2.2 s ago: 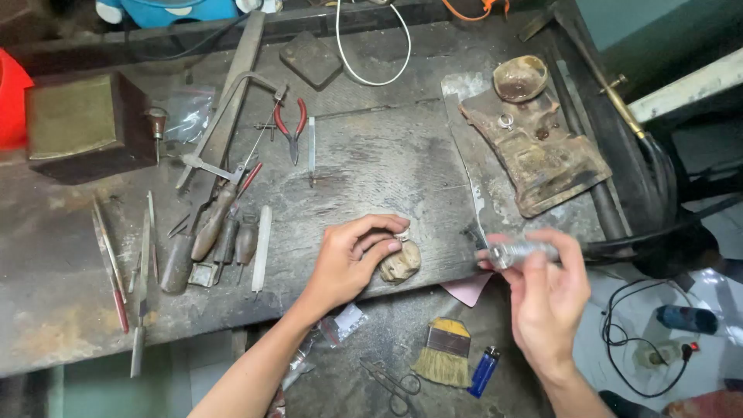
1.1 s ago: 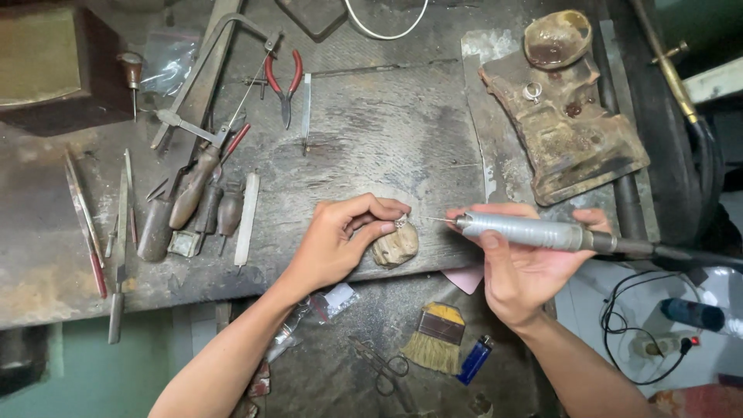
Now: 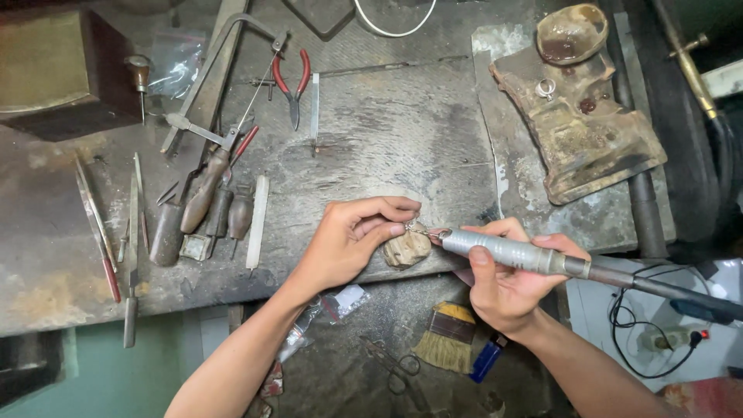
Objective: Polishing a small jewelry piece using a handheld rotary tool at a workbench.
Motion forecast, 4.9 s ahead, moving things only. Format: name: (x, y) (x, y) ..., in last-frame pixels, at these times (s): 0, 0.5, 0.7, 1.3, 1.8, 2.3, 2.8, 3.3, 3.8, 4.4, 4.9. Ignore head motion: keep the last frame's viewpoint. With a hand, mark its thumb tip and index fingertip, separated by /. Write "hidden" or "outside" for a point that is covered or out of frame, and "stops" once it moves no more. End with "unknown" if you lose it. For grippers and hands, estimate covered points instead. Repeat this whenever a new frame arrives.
silver rotary tool handpiece: (511, 253) (510, 251) (507, 250) (507, 252) (509, 253) (506, 258) (505, 257) (504, 256) (503, 255) (502, 256) (529, 269)
left hand: (402, 229)/(408, 227) (399, 227)/(394, 233) (400, 226)/(394, 232) (400, 226)/(385, 232) (401, 226)/(389, 231) stops
right hand: (477, 249)/(533, 243) (474, 244)/(536, 238) (472, 243)/(529, 239) (470, 247)/(529, 242) (463, 245)/(526, 242) (456, 248)/(522, 246) (452, 247)/(509, 239) (443, 247)/(474, 233) (440, 246)/(469, 232) (438, 248)/(466, 232) (483, 256)/(506, 240)

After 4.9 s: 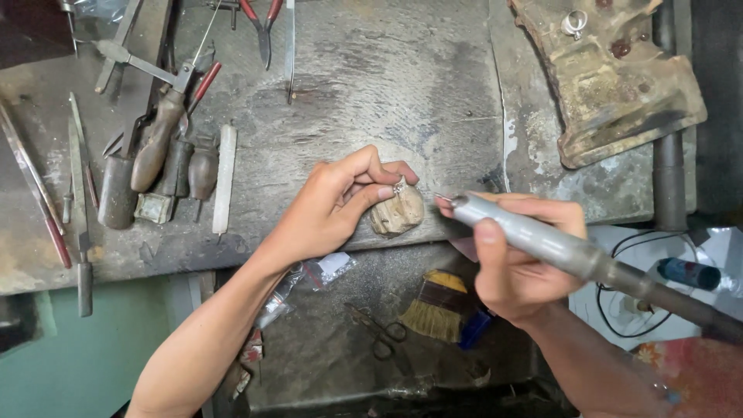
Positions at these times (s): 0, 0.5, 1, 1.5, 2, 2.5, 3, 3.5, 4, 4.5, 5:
silver rotary tool handpiece: (536, 239) (608, 227) (529, 207) (512, 207) (511, 198) (510, 203) (509, 207) (539, 232) (517, 229) (499, 228) (499, 225)
right hand: (482, 223)/(511, 205) (570, 217)/(638, 196) (480, 202)/(515, 185) (466, 204)/(501, 186) (450, 199)/(486, 178) (447, 201)/(479, 182) (443, 205)/(481, 186) (483, 217)/(525, 205) (469, 223)/(511, 207) (444, 222)/(482, 206) (440, 220)/(479, 201)

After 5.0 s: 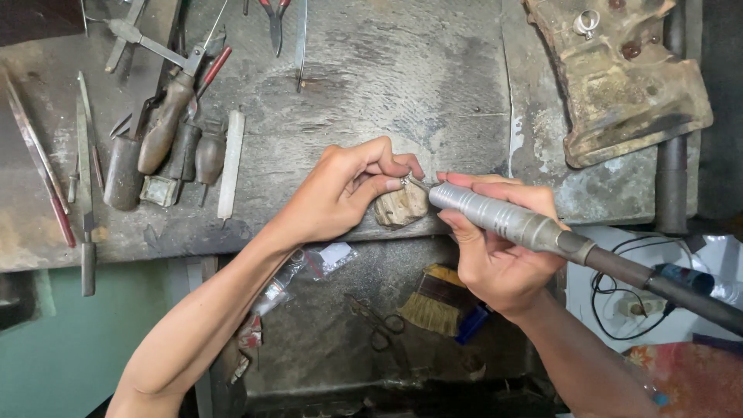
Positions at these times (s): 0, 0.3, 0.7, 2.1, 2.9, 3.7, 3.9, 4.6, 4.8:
silver rotary tool handpiece: (504, 218) (505, 217) (502, 218) (505, 219) (498, 222) (500, 226) (497, 222) (518, 228) (533, 228)
right hand: (445, 211)/(485, 194) (446, 209)/(483, 191) (443, 209)/(482, 191) (447, 211)/(489, 196) (443, 216)/(478, 197) (440, 213)/(476, 196) (437, 213)/(476, 193) (459, 218)/(499, 201) (477, 217)/(520, 202)

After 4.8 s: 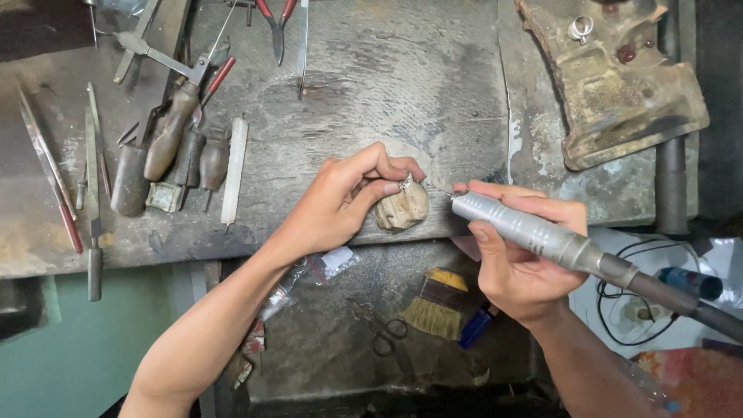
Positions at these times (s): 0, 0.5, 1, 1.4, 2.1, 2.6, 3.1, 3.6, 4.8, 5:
silver rotary tool handpiece: (529, 230) (543, 223) (548, 218) (545, 213) (543, 211) (544, 208) (542, 208) (532, 210) (511, 211) (508, 210)
small silver ring: (405, 182) (402, 181) (395, 165) (393, 165) (391, 166) (393, 168) (395, 176) (403, 185) stops
left hand: (396, 181)/(388, 186) (394, 181)/(413, 168) (387, 168)/(393, 154) (385, 164)/(391, 152) (380, 159)/(394, 152) (395, 180)/(397, 156) (398, 186)/(400, 162) (396, 192)/(406, 179) (401, 185)/(392, 192) (400, 185)/(392, 194)
right hand: (474, 220)/(516, 204) (499, 214)/(553, 207) (508, 212)/(565, 209) (504, 207)/(559, 191) (503, 206)/(555, 191) (507, 203)/(563, 193) (501, 207)/(564, 189) (501, 213)/(541, 199) (457, 211)/(489, 187) (454, 210)/(486, 189)

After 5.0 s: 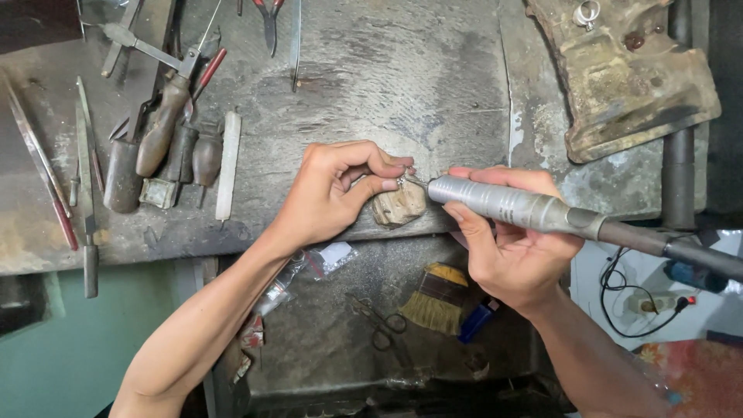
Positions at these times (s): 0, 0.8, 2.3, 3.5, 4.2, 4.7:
silver rotary tool handpiece: (506, 204) (526, 217) (530, 208) (536, 199) (518, 208) (509, 208)
small silver ring: (403, 176) (404, 177) (386, 163) (399, 175) stops
left hand: (397, 179)/(388, 188) (395, 181)/(396, 183) (375, 152)/(382, 147) (391, 182)/(402, 168) (390, 181)/(400, 170) (395, 186)/(398, 173)
right hand: (451, 204)/(483, 182) (475, 212)/(507, 190) (494, 203)/(550, 191) (502, 200)/(556, 190) (485, 205)/(541, 196) (476, 207)/(531, 195)

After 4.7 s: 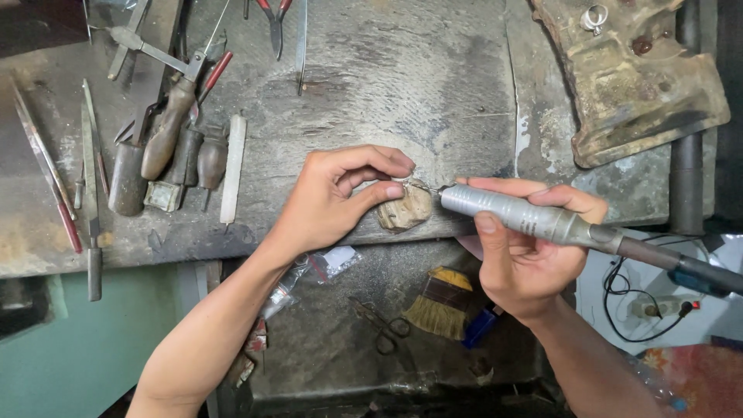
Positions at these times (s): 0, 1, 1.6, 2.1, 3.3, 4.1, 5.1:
right hand: (484, 213)/(540, 202) (448, 218)/(509, 198) (478, 215)/(531, 197) (477, 216)/(532, 200) (472, 214)/(527, 199) (474, 213)/(526, 201) (459, 209)/(516, 196)

